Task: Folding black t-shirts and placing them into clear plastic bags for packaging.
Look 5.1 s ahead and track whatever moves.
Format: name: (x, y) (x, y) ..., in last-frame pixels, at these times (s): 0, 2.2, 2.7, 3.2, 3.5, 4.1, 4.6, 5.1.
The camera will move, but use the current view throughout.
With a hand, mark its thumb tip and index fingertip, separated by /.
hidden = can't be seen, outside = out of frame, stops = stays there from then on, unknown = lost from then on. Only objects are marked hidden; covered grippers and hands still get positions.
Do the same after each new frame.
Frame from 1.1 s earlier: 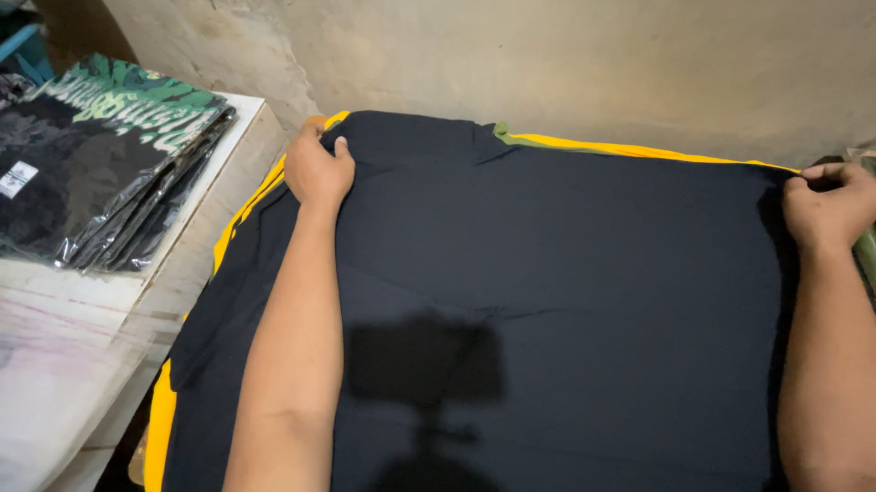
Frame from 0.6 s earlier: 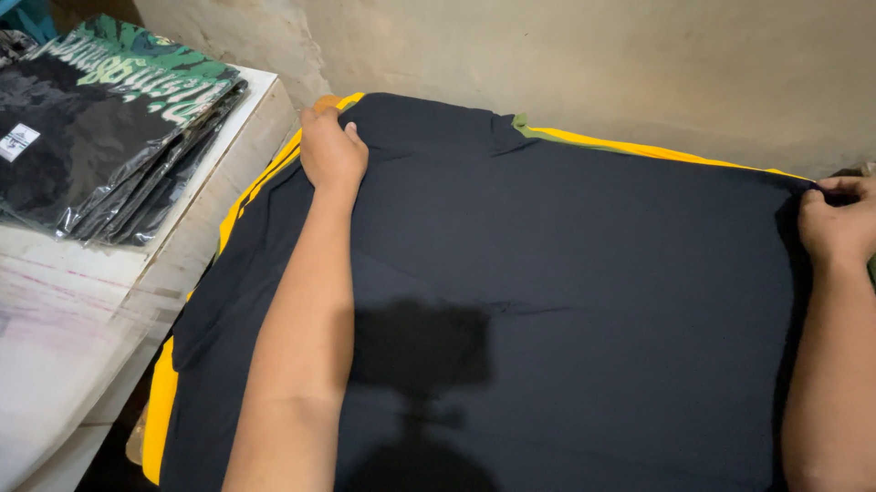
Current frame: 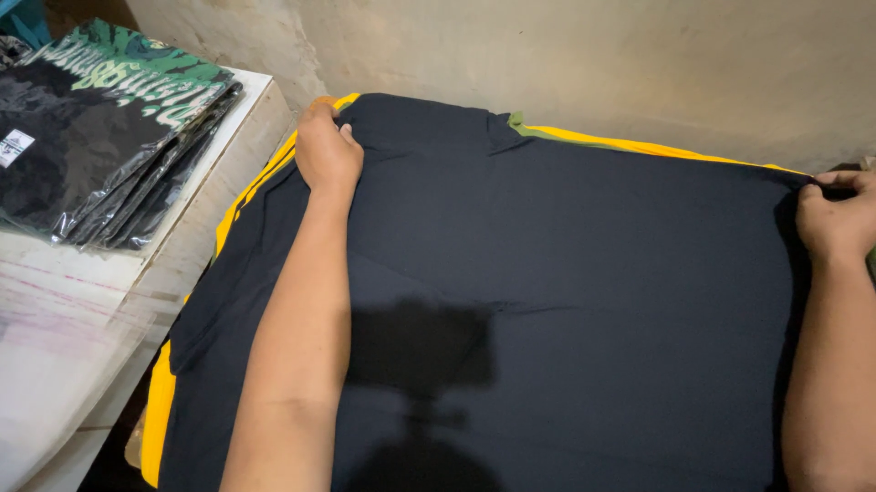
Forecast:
black t-shirt: (527, 325) (549, 382) (560, 400) (556, 391) (564, 413) (560, 375) (549, 361) (554, 369)
left hand: (339, 134)/(335, 115) (256, 291)/(253, 288) (250, 287)/(251, 277) (254, 298)/(258, 283) (275, 278)/(276, 267) (314, 248)/(290, 206) (340, 241)/(322, 227) (310, 211)/(312, 206)

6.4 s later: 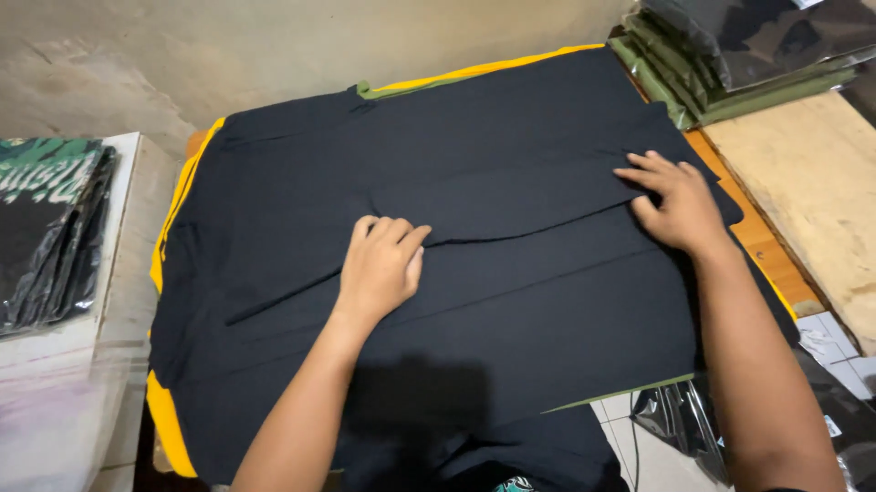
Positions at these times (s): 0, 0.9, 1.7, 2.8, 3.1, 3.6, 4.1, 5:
black t-shirt: (452, 235) (471, 218) (446, 212) (442, 241) (444, 242) (375, 257) (359, 260) (359, 251)
left hand: (416, 249)/(425, 226) (473, 220)/(479, 209) (497, 237)/(472, 197) (484, 312)/(457, 267) (485, 313)/(458, 268) (476, 239)/(452, 210) (438, 203)/(437, 198) (478, 227)/(477, 171)
right hand: (644, 204)/(620, 175) (653, 165)/(639, 146) (624, 117)/(628, 101) (680, 150)/(669, 154) (688, 169)/(667, 157) (546, 192)/(534, 161) (473, 201)/(458, 188) (460, 227)/(445, 178)

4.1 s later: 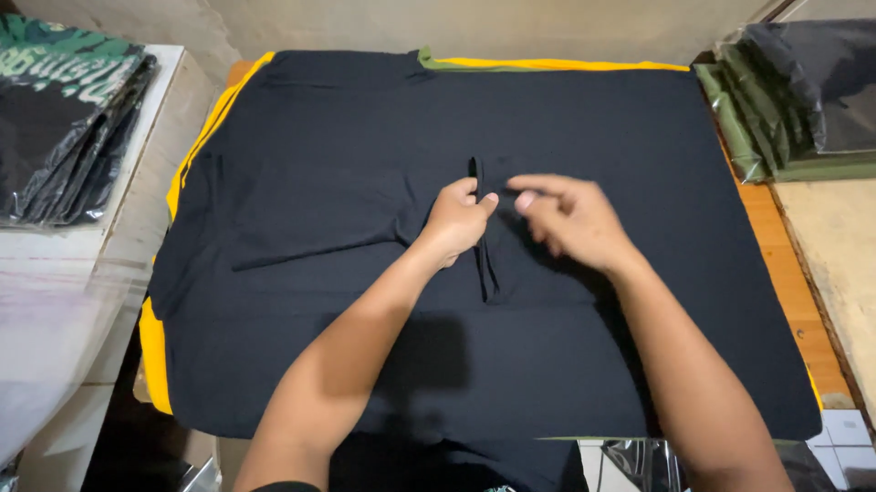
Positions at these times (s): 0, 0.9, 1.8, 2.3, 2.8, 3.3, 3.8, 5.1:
black t-shirt: (390, 232) (394, 224) (400, 224) (408, 224) (412, 226) (461, 223) (537, 222) (409, 221)
left hand: (483, 192)/(481, 186) (524, 229)/(541, 170) (461, 267)/(472, 249) (493, 186)/(479, 156) (471, 158)/(475, 131) (420, 133)/(431, 132) (340, 159)/(321, 128) (331, 185)/(318, 184)
right hand: (528, 200)/(513, 183) (502, 223)/(498, 168) (502, 212)/(513, 166) (535, 184)/(561, 152) (602, 182)/(596, 199) (646, 172)/(647, 164) (744, 175)/(732, 159) (405, 233)/(410, 177)

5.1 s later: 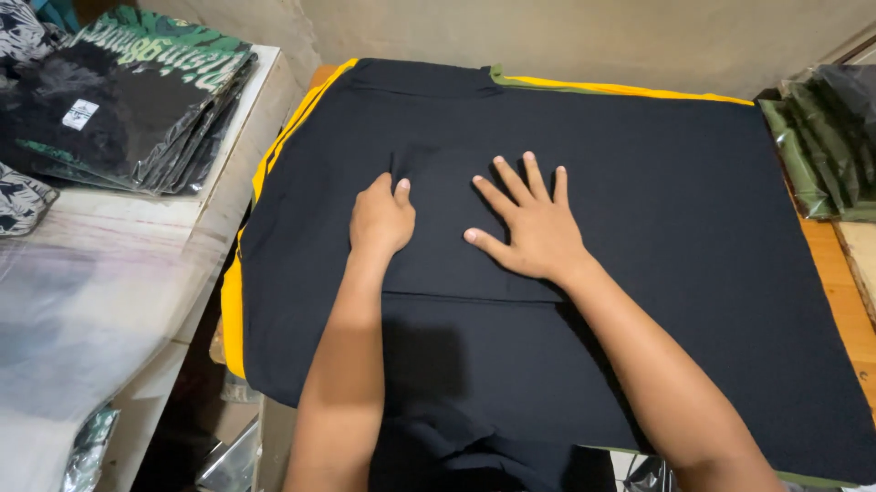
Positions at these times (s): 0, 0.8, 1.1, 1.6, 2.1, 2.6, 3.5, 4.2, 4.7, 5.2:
black t-shirt: (472, 225) (480, 233) (479, 236) (471, 240) (472, 227) (476, 225) (502, 161) (489, 247) (496, 251) (497, 239)
left hand: (402, 186)/(386, 185) (451, 190)/(430, 165) (446, 200)/(425, 172) (414, 210)/(397, 176) (397, 170)/(406, 129) (413, 159)/(406, 147) (385, 109)/(386, 94) (392, 172)/(384, 167) (406, 166)/(398, 144) (423, 152)/(410, 129)
right hand: (470, 235)/(478, 184) (487, 223)/(514, 174) (508, 264)/(524, 198) (537, 249)/(552, 198) (573, 195)/(575, 175) (561, 177)/(578, 181) (607, 198)/(615, 180) (560, 230)/(569, 239) (538, 150)/(545, 134) (489, 144)/(479, 138)

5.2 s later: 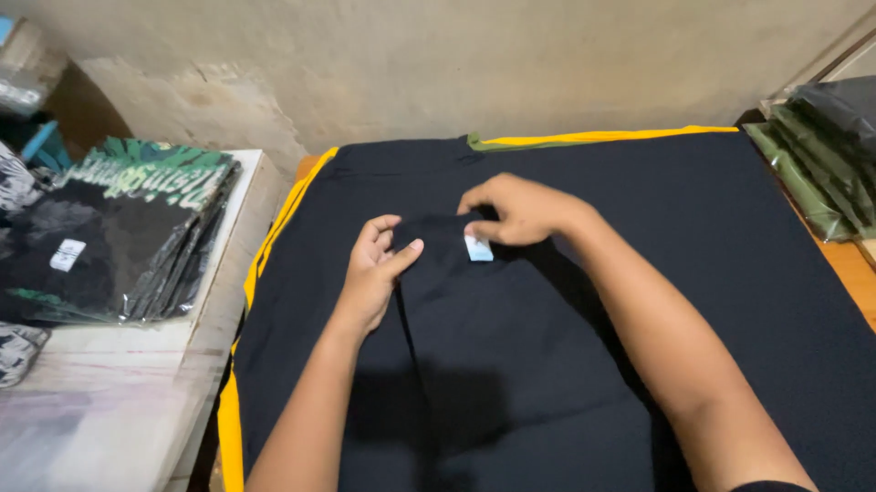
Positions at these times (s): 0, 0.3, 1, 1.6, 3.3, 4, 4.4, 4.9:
black t-shirt: (500, 321) (514, 254) (462, 260) (517, 277) (783, 339) (838, 359) (806, 349) (864, 452)
clear plastic bag: hidden hidden hidden hidden (264, 373) (593, 313) (488, 276) (502, 283)
left hand: (413, 246)/(398, 224) (446, 296)/(456, 263) (357, 221)/(342, 212) (448, 269)/(409, 233) (323, 424)/(335, 405) (577, 415)/(585, 416) (400, 320)/(413, 311) (372, 318)/(382, 264)
right hand: (475, 231)/(465, 225) (546, 162)/(539, 153) (543, 220)/(554, 220) (612, 236)/(617, 212) outside outside outside outside

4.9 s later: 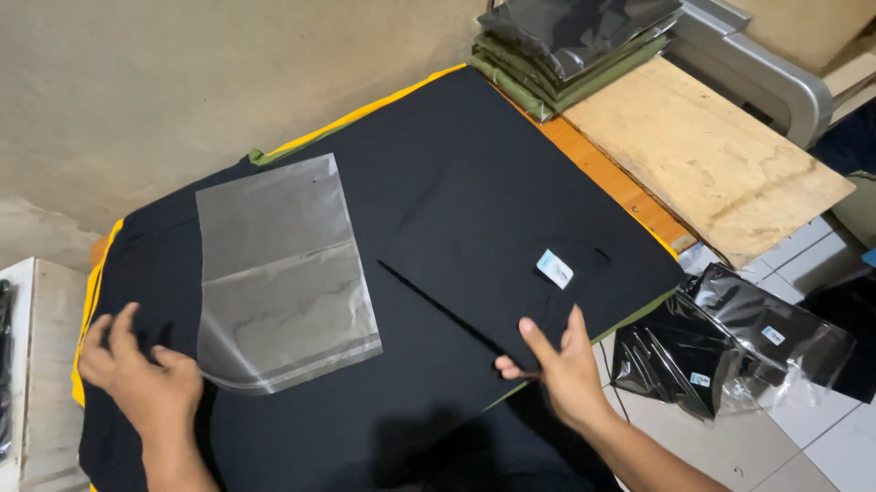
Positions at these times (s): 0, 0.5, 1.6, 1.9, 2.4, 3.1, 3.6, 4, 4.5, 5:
black t-shirt: (504, 260) (499, 269) (495, 270) (498, 271) (497, 268) (495, 280) (490, 296) (488, 290) (486, 294) (493, 296)
left hand: (160, 361)/(136, 311) (442, 327)/(442, 295) (471, 258)/(449, 225) (480, 333)/(446, 297) (495, 343)/(432, 312) (456, 295)/(416, 285) (444, 303)/(422, 302) (440, 271)/(424, 246) (467, 244)/(438, 219) (466, 216)/(484, 243)
right hand: (529, 327)/(539, 306) (627, 278)/(632, 263) (560, 254)/(570, 224) (559, 244)/(570, 218) (514, 215)/(536, 194) (533, 244)/(545, 235) (539, 273)/(542, 255) (527, 230)/(526, 199) (480, 243)/(465, 211) (477, 291)/(474, 214)

